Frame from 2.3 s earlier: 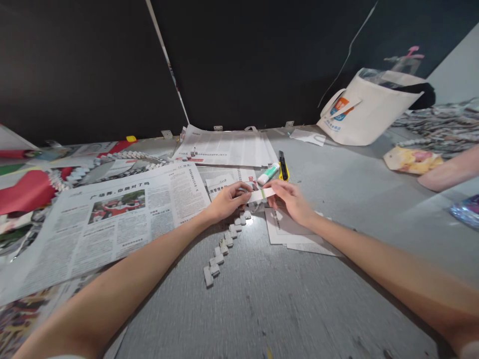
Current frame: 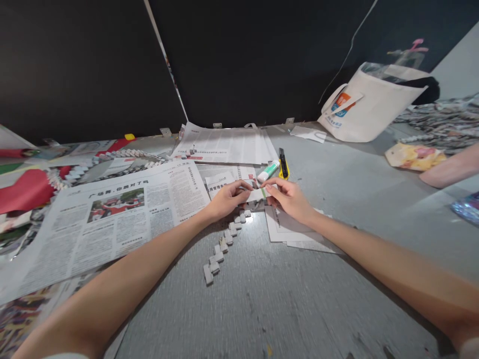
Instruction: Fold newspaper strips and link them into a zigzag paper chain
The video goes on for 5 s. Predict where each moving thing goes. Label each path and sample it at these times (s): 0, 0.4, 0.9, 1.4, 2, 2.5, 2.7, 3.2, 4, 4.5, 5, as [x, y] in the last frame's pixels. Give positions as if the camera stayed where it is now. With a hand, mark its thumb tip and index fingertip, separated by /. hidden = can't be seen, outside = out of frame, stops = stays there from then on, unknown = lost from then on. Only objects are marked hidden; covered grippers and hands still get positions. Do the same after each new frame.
folded newspaper strip: [258, 194] [259, 195] [258, 195] [260, 194] [261, 194] [263, 193] [262, 191] [264, 192] [265, 190] [252, 181] [262, 191]
left hand: [253, 192]/[252, 194] [253, 193]/[252, 194] [253, 193]/[252, 194] [253, 193]/[253, 195] [253, 193]/[253, 199] [255, 196]/[253, 202] [256, 198]/[254, 200] [257, 199]/[256, 207] [256, 205]/[263, 188] [254, 188]/[251, 197] [264, 202]/[257, 212]
right hand: [266, 185]/[262, 189] [267, 183]/[261, 190] [266, 187]/[262, 190] [269, 185]/[262, 189] [262, 194]/[256, 194] [264, 191]/[265, 205] [260, 196]/[267, 207] [263, 195]/[266, 206] [259, 193]/[268, 206] [262, 189]/[260, 185] [263, 190]/[263, 198]

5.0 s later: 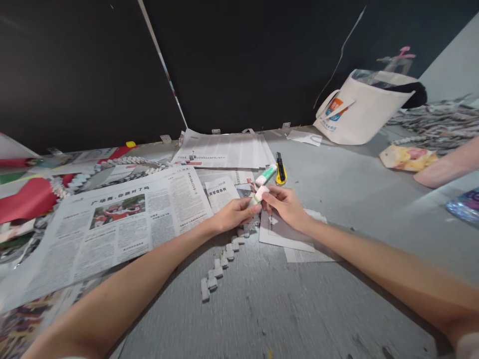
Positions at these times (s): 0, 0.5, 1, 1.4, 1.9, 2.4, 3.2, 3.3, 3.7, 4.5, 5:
left hand: [262, 206]/[256, 215] [258, 200]/[258, 209] [246, 190]/[250, 186] [246, 188]/[249, 193] [256, 200]/[258, 198] [258, 201]/[260, 200] [259, 200]/[254, 213] [258, 200]/[254, 213] [259, 201]/[256, 213] [258, 203]/[255, 215] [260, 208]/[258, 219]
right hand: [261, 194]/[262, 202] [264, 188]/[268, 201] [269, 184]/[266, 186] [272, 187]/[272, 186] [269, 182]/[267, 183] [268, 184]/[261, 189] [262, 191]/[259, 202] [262, 192]/[259, 203] [265, 186]/[263, 198] [271, 180]/[267, 190] [264, 186]/[257, 200]

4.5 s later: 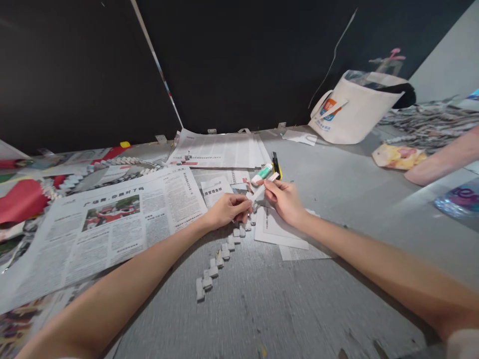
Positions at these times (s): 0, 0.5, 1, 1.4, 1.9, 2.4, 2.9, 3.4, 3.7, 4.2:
folded newspaper strip: [260, 190] [263, 192] [266, 197] [266, 197] [264, 199] [266, 197] [260, 193] [260, 191] [259, 191] [252, 206]
left hand: [254, 202]/[250, 214] [255, 207]/[254, 218] [257, 212]/[255, 221] [257, 211]/[255, 221] [256, 208]/[255, 218] [255, 207]/[252, 218] [253, 203]/[250, 214] stops
right hand: [266, 179]/[262, 189] [259, 185]/[253, 199] [261, 184]/[254, 200] [263, 185]/[255, 200] [263, 188]/[246, 198] [278, 170]/[261, 175] [256, 190]/[261, 211] [253, 193]/[260, 212] [255, 189]/[243, 185] [260, 205]/[241, 188]

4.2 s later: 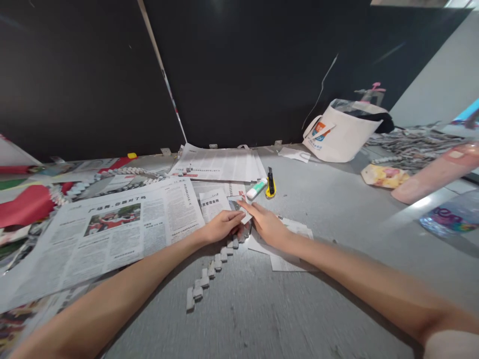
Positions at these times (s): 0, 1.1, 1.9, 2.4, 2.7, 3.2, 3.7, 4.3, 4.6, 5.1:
left hand: [247, 214]/[242, 229] [242, 206]/[237, 219] stops
right hand: [254, 217]/[236, 200] [250, 203]/[257, 218] [247, 207]/[253, 226] [249, 203]/[257, 226] [249, 204]/[257, 227] [249, 205]/[256, 228] [246, 209]/[254, 228] [243, 214]/[251, 230] stops

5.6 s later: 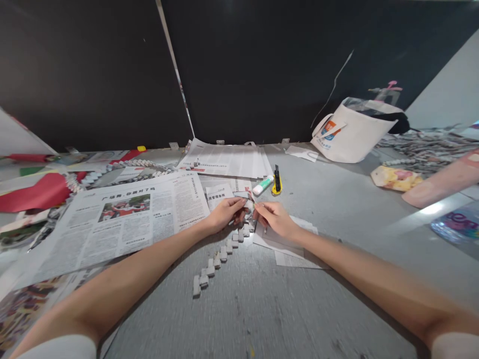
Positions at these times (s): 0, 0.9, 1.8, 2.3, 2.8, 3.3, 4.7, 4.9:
left hand: [248, 199]/[246, 212] [246, 199]/[245, 210] [249, 201]/[244, 214] [251, 209]/[244, 220] [247, 200]/[241, 213] [246, 198]/[242, 211] [251, 204]/[244, 215] [250, 203]/[243, 214]

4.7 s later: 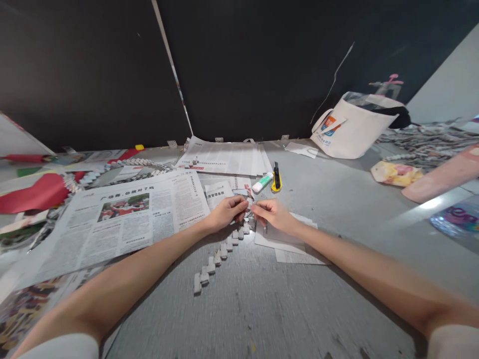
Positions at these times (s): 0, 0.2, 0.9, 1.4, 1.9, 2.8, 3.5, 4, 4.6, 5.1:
folded newspaper strip: [250, 203] [250, 203] [250, 203] [249, 202] [257, 189] [248, 202] [249, 202] [247, 204] [249, 203] [250, 202]
right hand: [250, 206]/[257, 221] [250, 205]/[256, 220] [254, 200]/[250, 205] [249, 206]/[249, 207] [259, 195]/[258, 197] [252, 204]/[251, 207] [250, 208]/[253, 212] [248, 210]/[250, 205] [250, 206]/[256, 218] [251, 207]/[258, 221]

